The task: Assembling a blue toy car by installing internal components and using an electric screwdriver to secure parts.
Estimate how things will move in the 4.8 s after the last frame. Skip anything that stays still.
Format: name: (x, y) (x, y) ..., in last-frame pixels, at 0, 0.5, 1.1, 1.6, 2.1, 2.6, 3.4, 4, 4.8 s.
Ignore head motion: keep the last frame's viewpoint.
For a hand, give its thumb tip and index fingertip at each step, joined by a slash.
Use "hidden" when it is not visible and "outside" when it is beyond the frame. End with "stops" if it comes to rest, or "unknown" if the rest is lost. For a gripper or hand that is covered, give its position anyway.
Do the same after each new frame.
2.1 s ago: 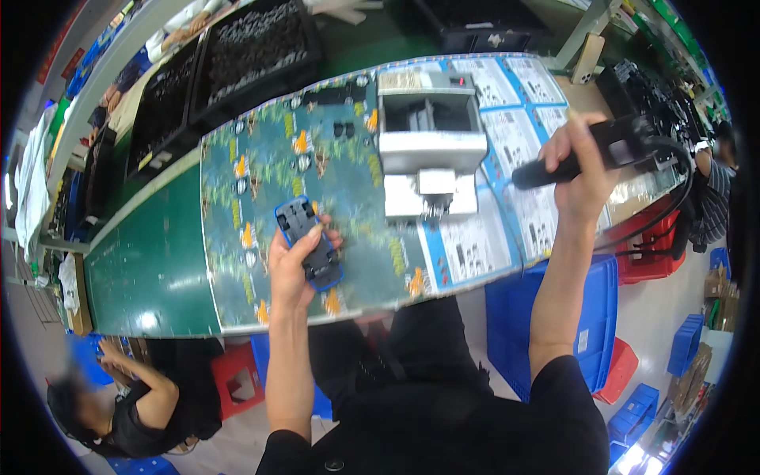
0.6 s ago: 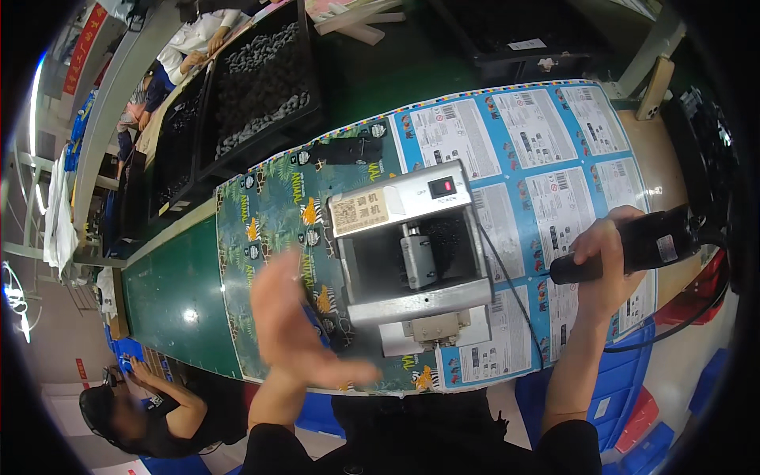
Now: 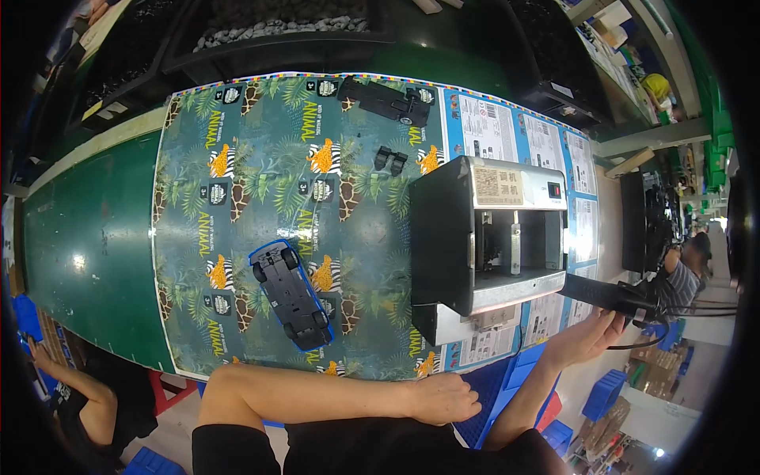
black electric screwdriver: (608, 296) (603, 323) stops
metal tweezers: hidden hidden hidden hidden (517, 299) (511, 302) (486, 277) (505, 312) (609, 250)
left hand: (455, 413)/(459, 406) (455, 404)/(459, 400) (452, 401)/(455, 398) (452, 404)/(455, 400) (448, 401)/(450, 397) (448, 405)/(447, 399) (390, 294)/(390, 279) (403, 354)/(418, 344) (455, 426)/(457, 420)
right hand: (612, 310)/(623, 300) (569, 323)/(576, 313) (552, 238)/(569, 193) (542, 242)/(558, 199) (529, 298)/(543, 273) (506, 291)/(512, 288) (488, 276)/(491, 272) (522, 308)/(530, 281) (608, 242)/(599, 239)

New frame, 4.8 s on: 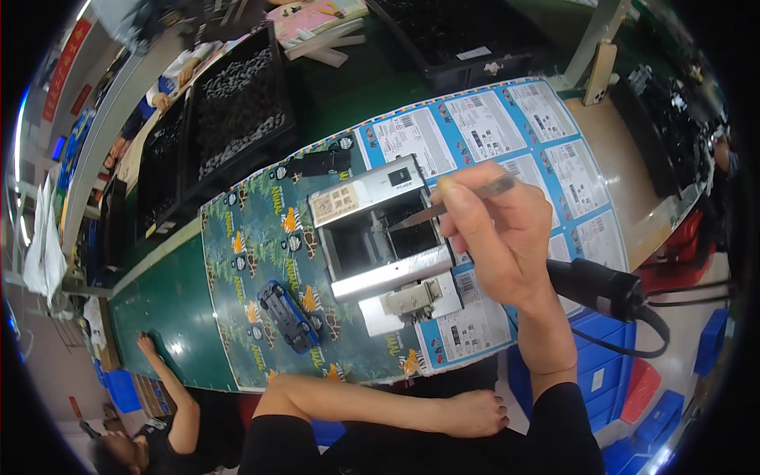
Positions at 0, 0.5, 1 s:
metal tweezers: (451, 205) (456, 230) (439, 235)
left hand: (488, 428)/(490, 421) (482, 400)/(488, 383) (477, 392)/(484, 377)
right hand: (454, 196)/(446, 198) (434, 229)/(435, 222) (420, 234)/(420, 225)

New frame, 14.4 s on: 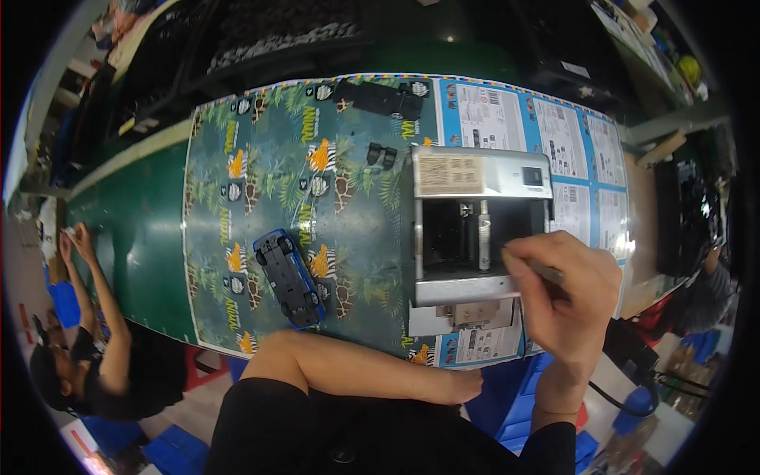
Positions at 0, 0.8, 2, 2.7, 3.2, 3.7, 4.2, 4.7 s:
metal tweezers: (532, 266) (552, 258) (542, 228) (560, 237) (649, 250) (557, 170) (591, 189) (589, 191)
left hand: (460, 392)/(464, 384) (467, 385)/(462, 379) (445, 391)/(462, 377) (434, 395)/(451, 383) (444, 391)/(460, 379) stops
right hand: (520, 265)/(522, 253) (549, 259)/(550, 251) (539, 240)/(543, 232) (548, 234)/(559, 229) (643, 266)/(640, 234) (557, 203)/(546, 174) (565, 213)/(587, 180) (557, 221)/(589, 183)

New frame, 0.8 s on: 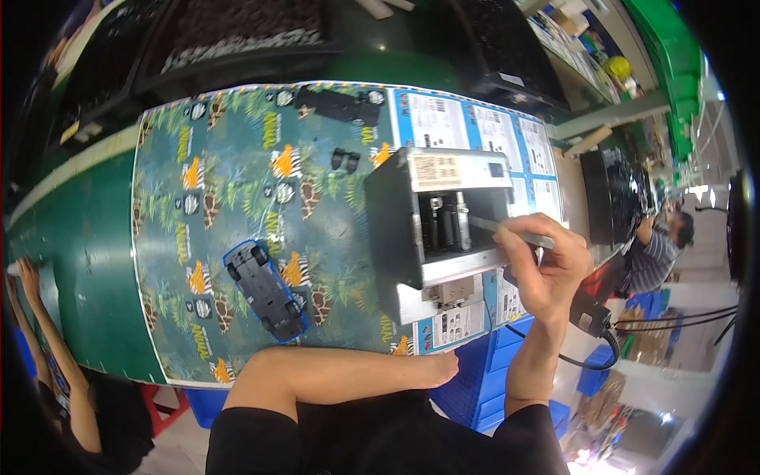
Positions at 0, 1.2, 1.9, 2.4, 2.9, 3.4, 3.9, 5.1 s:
metal tweezers: (511, 232) (499, 209) (514, 214) (587, 214) (506, 163) (533, 176) (532, 178) (556, 170)
left hand: (438, 372)/(432, 367) (420, 380)/(433, 365) (409, 387)/(422, 374) (417, 382)/(429, 368) (421, 383)/(432, 367) (420, 377)/(432, 361) stops
right hand: (508, 233)/(508, 226) (498, 218)/(501, 211) (505, 212)/(513, 208) (585, 227)/(578, 203) (508, 188)/(497, 167) (514, 197)/(531, 169) (508, 203)/(532, 171) (578, 246)/(551, 200)

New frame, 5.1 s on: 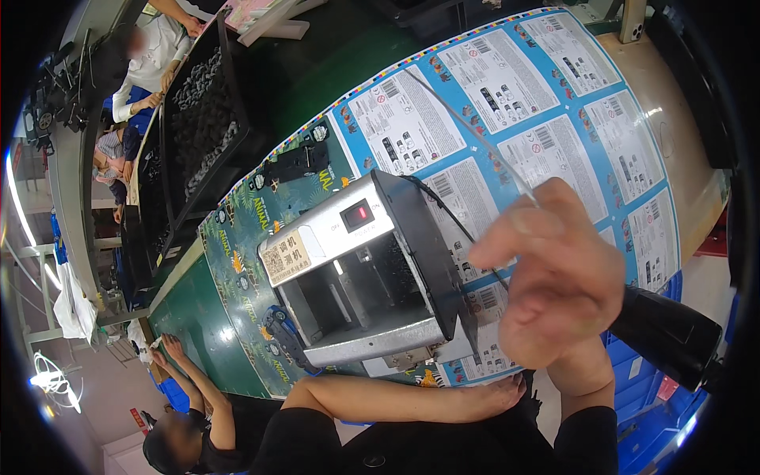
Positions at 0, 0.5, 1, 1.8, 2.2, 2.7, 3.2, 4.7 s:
metal tweezers: (484, 145) (396, 216) (360, 220) (515, 151) (340, 387) (357, 341) (373, 335) (439, 220)
left hand: (498, 385)/(513, 370) (503, 386)/(519, 373) (504, 387)/(521, 374) (519, 392)/(528, 378) (530, 379)/(530, 369) (537, 389)/(536, 381) (539, 390)/(539, 383) (528, 371)/(530, 365)
right hand: (564, 343)/(494, 227) (406, 292)/(374, 229) (377, 298)/(348, 238) (612, 299)/(576, 207) (344, 414)/(341, 398) (363, 340)/(348, 336) (380, 329)/(355, 326) (486, 303)/(452, 233)

